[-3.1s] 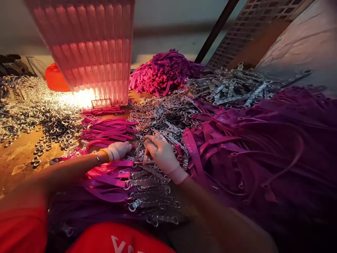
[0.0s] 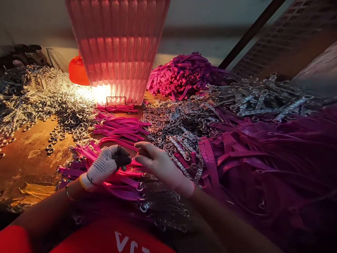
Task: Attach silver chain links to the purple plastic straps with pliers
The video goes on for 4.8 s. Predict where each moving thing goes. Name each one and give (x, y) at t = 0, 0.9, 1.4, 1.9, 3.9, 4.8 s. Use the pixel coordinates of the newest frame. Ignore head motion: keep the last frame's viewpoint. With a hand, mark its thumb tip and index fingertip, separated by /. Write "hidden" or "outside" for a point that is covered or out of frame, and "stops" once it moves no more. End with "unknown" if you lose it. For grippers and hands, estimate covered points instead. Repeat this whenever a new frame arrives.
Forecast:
purple plastic strap: (117, 141) (117, 141) (117, 141) (112, 139) (119, 157) hidden
silver chain link: (138, 152) (137, 167) (138, 158) (158, 150) (155, 174) hidden
left hand: (130, 158)/(129, 157) (136, 161)/(135, 152) (138, 154)/(141, 151) (139, 151)/(138, 149) unknown
right hand: (139, 155)/(135, 147) (137, 165)/(130, 162) (138, 162)/(137, 169) (164, 142)/(158, 141) (152, 160)/(158, 161) (140, 155)/(134, 150)

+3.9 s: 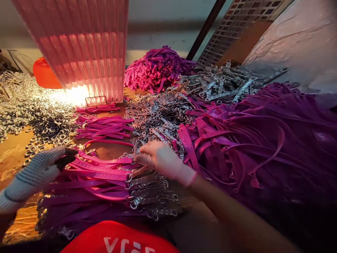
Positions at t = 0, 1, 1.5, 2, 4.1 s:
purple plastic strap: (108, 141) (108, 141) (108, 141) (103, 141) (108, 160)
silver chain link: hidden (124, 154) (121, 158) (145, 141) (143, 164)
right hand: (136, 157)/(143, 157) (123, 155)/(117, 151) (121, 163)/(125, 167) (152, 133)/(147, 137) (149, 140)/(149, 139)

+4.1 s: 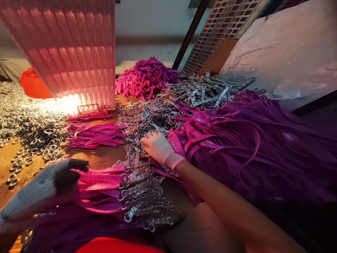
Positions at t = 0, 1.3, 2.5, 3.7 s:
purple plastic strap: hidden hidden (99, 130) (91, 157)
silver chain link: (140, 146) (115, 173) (136, 155) (106, 166)
right hand: (142, 148)/(142, 146) (118, 179)/(110, 163) (137, 153)/(132, 157) (112, 168)/(106, 163)

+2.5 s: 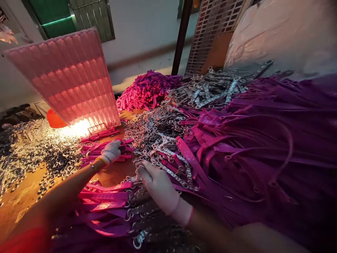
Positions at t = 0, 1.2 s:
purple plastic strap: (105, 149) (96, 176)
silver chain link: (138, 171) (110, 184)
left hand: (125, 151)/(125, 151) (108, 190)/(108, 197)
right hand: (138, 168)/(136, 172) (116, 185)/(112, 181)

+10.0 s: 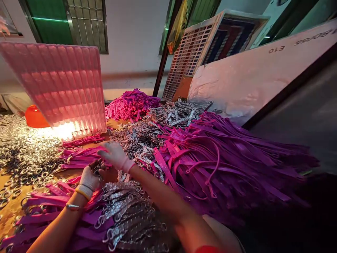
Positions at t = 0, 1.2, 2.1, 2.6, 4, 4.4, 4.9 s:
right hand: (99, 154)/(101, 148) (101, 188)/(99, 187) (108, 173)/(107, 172) (105, 171)/(106, 166) (119, 177)/(120, 181) (115, 183)/(121, 186) (116, 162)/(118, 166)

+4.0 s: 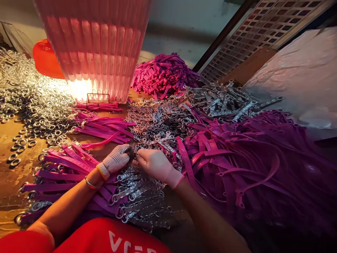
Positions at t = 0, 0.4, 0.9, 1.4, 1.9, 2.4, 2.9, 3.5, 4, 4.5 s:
purple plastic strap: hidden hidden hidden hidden hidden hidden (80, 166) (79, 164) (101, 175) (101, 171)
silver chain link: hidden hidden (132, 138) (135, 154) (124, 169) (128, 174) (119, 171) (121, 169) (121, 174) (134, 164)
left hand: (131, 156)/(131, 157) (134, 153)/(130, 157) (118, 140)/(124, 146) (113, 150)/(116, 146) (114, 176)/(118, 160) (119, 174)/(121, 174) (120, 180)/(121, 180) (118, 180)/(119, 185) (98, 181)/(99, 180) (85, 169)/(92, 161)
right hand: (137, 156)/(137, 159) (132, 160)/(136, 163) (133, 137)/(134, 142) (125, 133)/(125, 145) (126, 160)/(115, 168) (130, 175)/(124, 168) (128, 178)/(124, 175) (124, 178)/(122, 166) (121, 178)/(125, 172) (144, 150)/(142, 150)

